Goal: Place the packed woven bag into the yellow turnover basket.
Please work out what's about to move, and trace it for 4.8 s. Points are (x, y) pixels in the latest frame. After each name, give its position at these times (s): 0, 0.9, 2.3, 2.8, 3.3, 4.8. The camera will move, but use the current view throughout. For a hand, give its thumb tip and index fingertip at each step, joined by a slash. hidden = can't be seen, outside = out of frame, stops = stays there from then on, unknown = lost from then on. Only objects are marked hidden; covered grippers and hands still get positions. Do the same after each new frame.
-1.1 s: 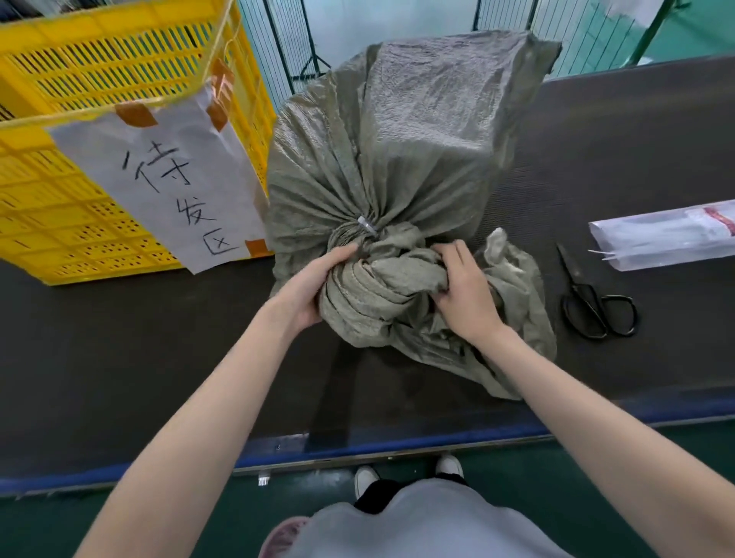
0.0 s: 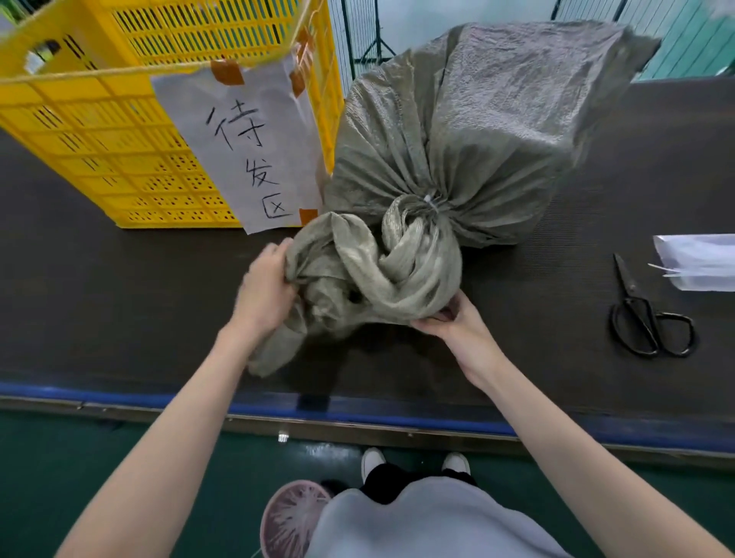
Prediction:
gray-green packed woven bag: (442, 178) (434, 174) (414, 103) (398, 175) (410, 181) outside
left hand: (293, 275)/(304, 244) (385, 302)/(358, 231) outside (328, 112)/(347, 65) (378, 173)/(370, 107) outside
right hand: (408, 323)/(423, 287) (463, 208)/(450, 190) outside (460, 44)/(450, 34) (481, 123)/(484, 49) outside

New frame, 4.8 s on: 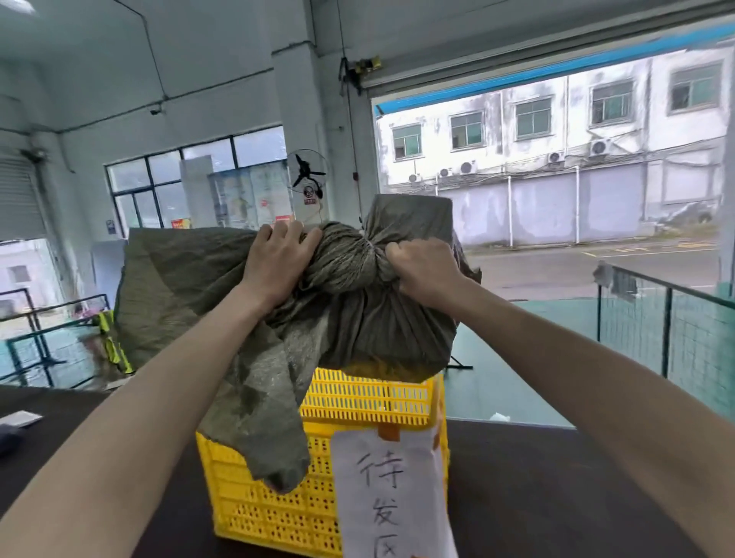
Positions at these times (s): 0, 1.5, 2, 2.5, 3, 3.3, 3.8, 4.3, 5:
gray-green packed woven bag: (333, 293) (315, 387) (319, 387) (326, 381) (325, 384) (320, 384) (327, 385) stops
left hand: (286, 252)/(300, 235) (288, 403)/(280, 361) (237, 410)/(256, 388) (271, 360)/(275, 355) (256, 407)/(257, 404) (274, 404)/(282, 395) (261, 396)/(268, 392) (263, 404)/(275, 386) (271, 378)/(266, 391)
right hand: (404, 268)/(398, 257) (317, 403)/(303, 375) (339, 403)/(332, 398) (344, 401)/(341, 388) (337, 402)/(334, 392) (341, 400)/(334, 392) (345, 400)/(337, 396) (346, 402)/(337, 396) (351, 377)/(342, 379)

